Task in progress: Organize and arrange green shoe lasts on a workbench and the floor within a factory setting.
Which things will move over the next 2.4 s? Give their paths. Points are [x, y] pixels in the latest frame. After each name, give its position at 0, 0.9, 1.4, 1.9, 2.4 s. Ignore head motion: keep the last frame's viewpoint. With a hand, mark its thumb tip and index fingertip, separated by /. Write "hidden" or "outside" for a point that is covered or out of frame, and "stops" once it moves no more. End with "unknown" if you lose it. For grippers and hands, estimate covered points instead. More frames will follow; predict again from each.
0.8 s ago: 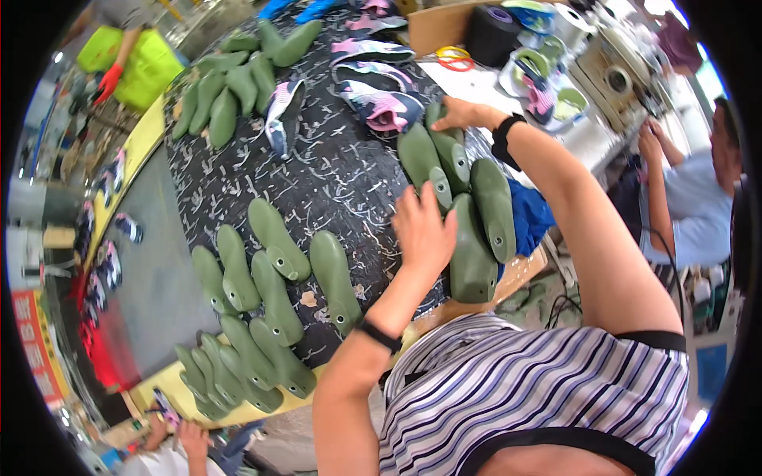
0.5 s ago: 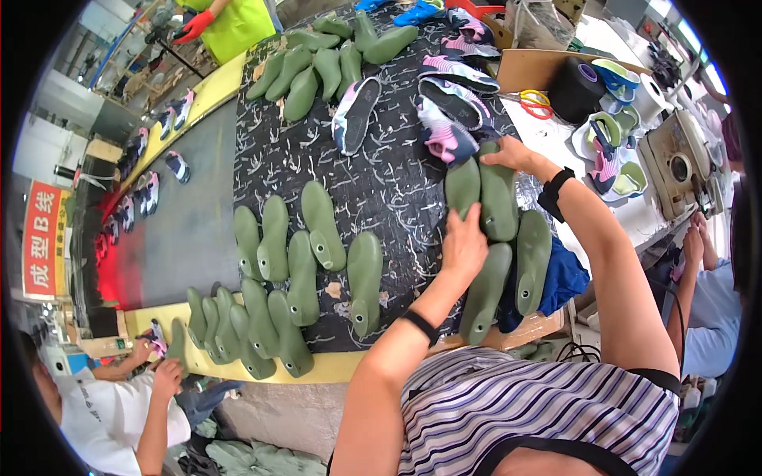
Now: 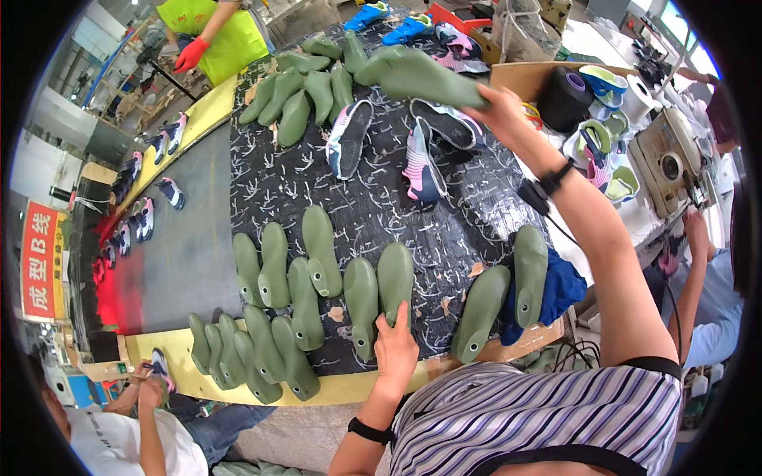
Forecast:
green shoe last: [426, 79] [366, 92] [366, 92] hidden hidden
green shoe last: [481, 312] [433, 300] [431, 308] stops
green shoe last: [530, 274] [514, 259] [377, 62] hidden hidden
left hand: [405, 329]/[404, 301] [434, 335]/[422, 311] [413, 382]/[402, 366] [408, 388]/[408, 375] [382, 397]/[384, 389]
right hand: [483, 80]/[476, 82] [518, 218]/[520, 199] [402, 78]/[394, 88] [487, 379]/[470, 369] [438, 446]/[441, 450]

